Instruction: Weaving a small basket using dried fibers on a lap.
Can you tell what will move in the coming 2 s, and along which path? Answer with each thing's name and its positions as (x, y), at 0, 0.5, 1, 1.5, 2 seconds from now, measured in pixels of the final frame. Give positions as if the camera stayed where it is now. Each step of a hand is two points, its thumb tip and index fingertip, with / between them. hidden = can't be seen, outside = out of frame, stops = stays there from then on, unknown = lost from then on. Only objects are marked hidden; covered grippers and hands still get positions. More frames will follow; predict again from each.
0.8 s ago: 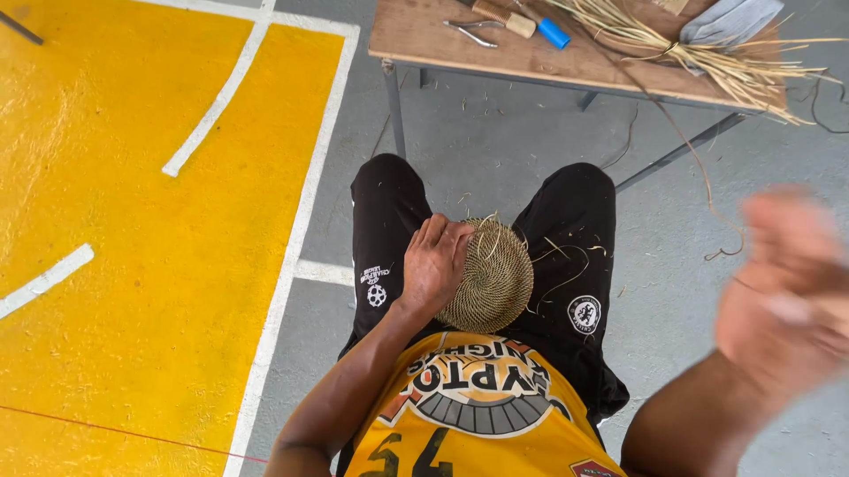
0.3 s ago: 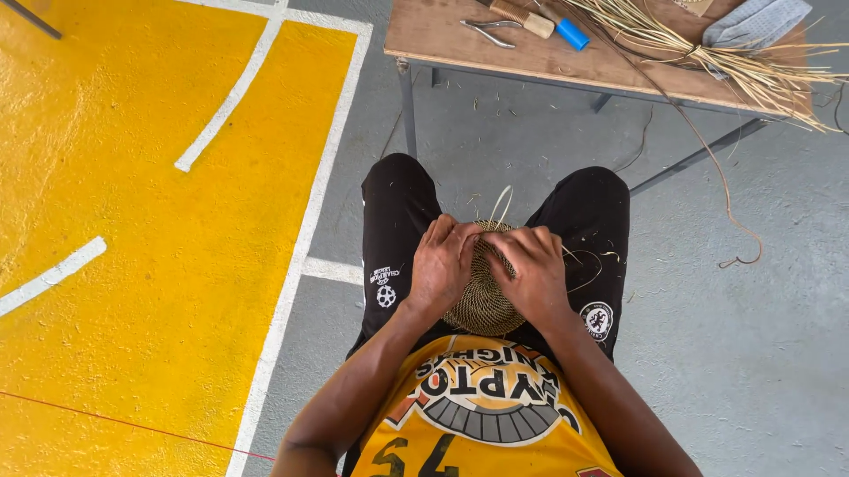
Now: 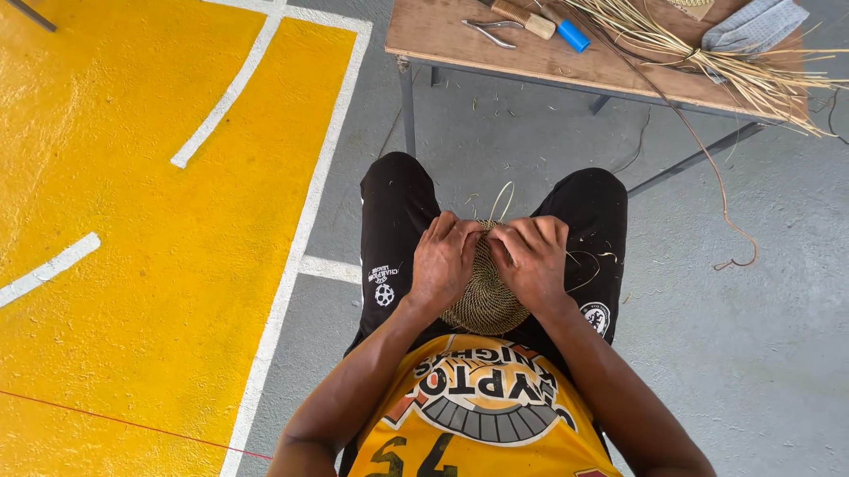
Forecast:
small round woven basket: (486, 278) (486, 278) (502, 283) (503, 284) (500, 290)
thin dried fiber strand: (504, 199) (496, 199) (528, 244) (527, 247) (517, 252)
left hand: (475, 234)/(475, 228) (475, 236)/(476, 231) (491, 254)/(495, 239) (494, 250)/(490, 245) (491, 250)/(487, 247)
right hand: (490, 239)/(494, 237) (490, 235)/(494, 230) (508, 236)/(510, 233) (501, 241)/(503, 242) (497, 242)/(499, 239)

